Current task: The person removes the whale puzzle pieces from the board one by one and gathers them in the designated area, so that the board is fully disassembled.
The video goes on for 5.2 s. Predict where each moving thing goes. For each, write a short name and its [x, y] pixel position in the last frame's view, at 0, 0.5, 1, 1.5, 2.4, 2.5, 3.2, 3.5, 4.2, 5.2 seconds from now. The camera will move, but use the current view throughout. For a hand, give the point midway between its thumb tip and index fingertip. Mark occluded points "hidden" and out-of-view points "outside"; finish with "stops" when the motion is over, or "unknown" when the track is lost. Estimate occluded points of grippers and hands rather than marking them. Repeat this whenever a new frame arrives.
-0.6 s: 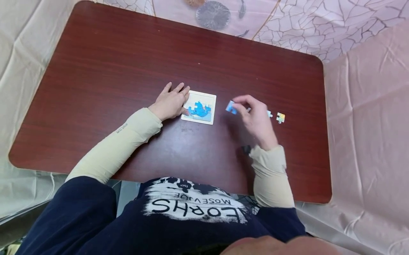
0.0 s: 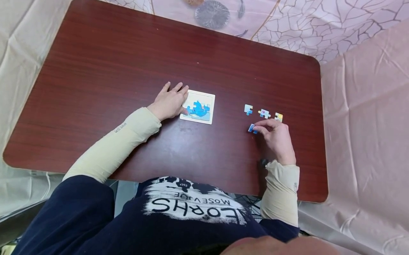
blue puzzle edge piece with white stripe: [253, 129] [245, 128] [246, 127] stops
right hand: [257, 127] [249, 125] [250, 125] [251, 124] [202, 101] [200, 102] [202, 105] [201, 103] [201, 102] [198, 99]

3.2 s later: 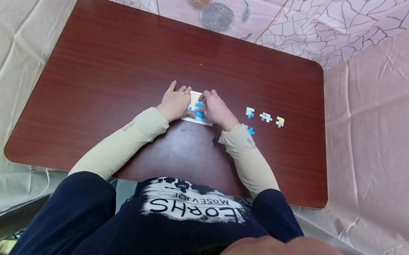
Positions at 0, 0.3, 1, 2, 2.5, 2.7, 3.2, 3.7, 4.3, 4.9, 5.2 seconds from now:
solid blue puzzle piece: [199, 107] [199, 107] [199, 107] [195, 104] [197, 99] [200, 100] [238, 106] [277, 129] [266, 132] stops
right hand: [205, 106] [204, 104] [204, 103] [201, 101] [203, 95] [206, 95] [243, 98] [283, 121] [273, 127] [262, 116] [219, 108]

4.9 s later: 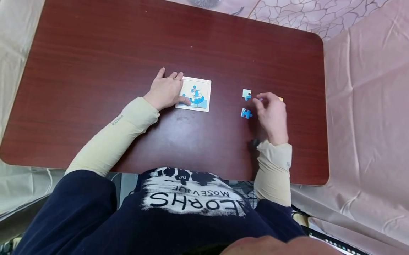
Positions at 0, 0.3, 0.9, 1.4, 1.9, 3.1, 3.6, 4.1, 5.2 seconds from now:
blue and white whale-tail puzzle piece: [196, 92] [196, 92] [195, 92] [195, 91] [196, 90] [221, 83] [277, 102] [279, 117] [277, 119]
right hand: [258, 99] [212, 94] [200, 92] [200, 92] [202, 92] [228, 83] [285, 101] [287, 116] [240, 94]

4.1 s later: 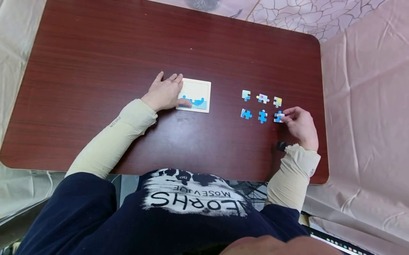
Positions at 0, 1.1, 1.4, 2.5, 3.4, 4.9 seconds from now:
blue whale-chin corner puzzle piece: [184, 101] [184, 101] [184, 101] [182, 101] [183, 101] [186, 87]
right hand: [286, 116] [240, 95] [192, 100] [188, 99] [187, 100] [193, 81]

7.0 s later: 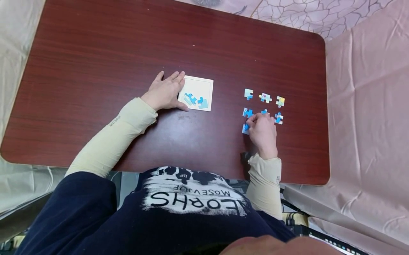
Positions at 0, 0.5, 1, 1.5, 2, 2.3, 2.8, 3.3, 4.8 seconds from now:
blue whale-belly edge puzzle piece: [190, 98] [190, 98] [189, 99] [190, 97] [190, 96] [192, 94] [197, 93] [247, 94] [264, 134]
right hand: [253, 122] [217, 103] [194, 99] [196, 99] [196, 98] [199, 96] [204, 94] [254, 96] [271, 134]

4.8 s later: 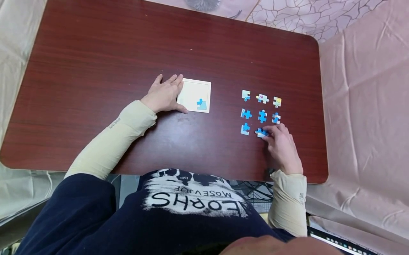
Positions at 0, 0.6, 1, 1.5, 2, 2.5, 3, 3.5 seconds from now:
right hand: [268, 133] [266, 131] [234, 110] [208, 99] [203, 102] [206, 104] stops

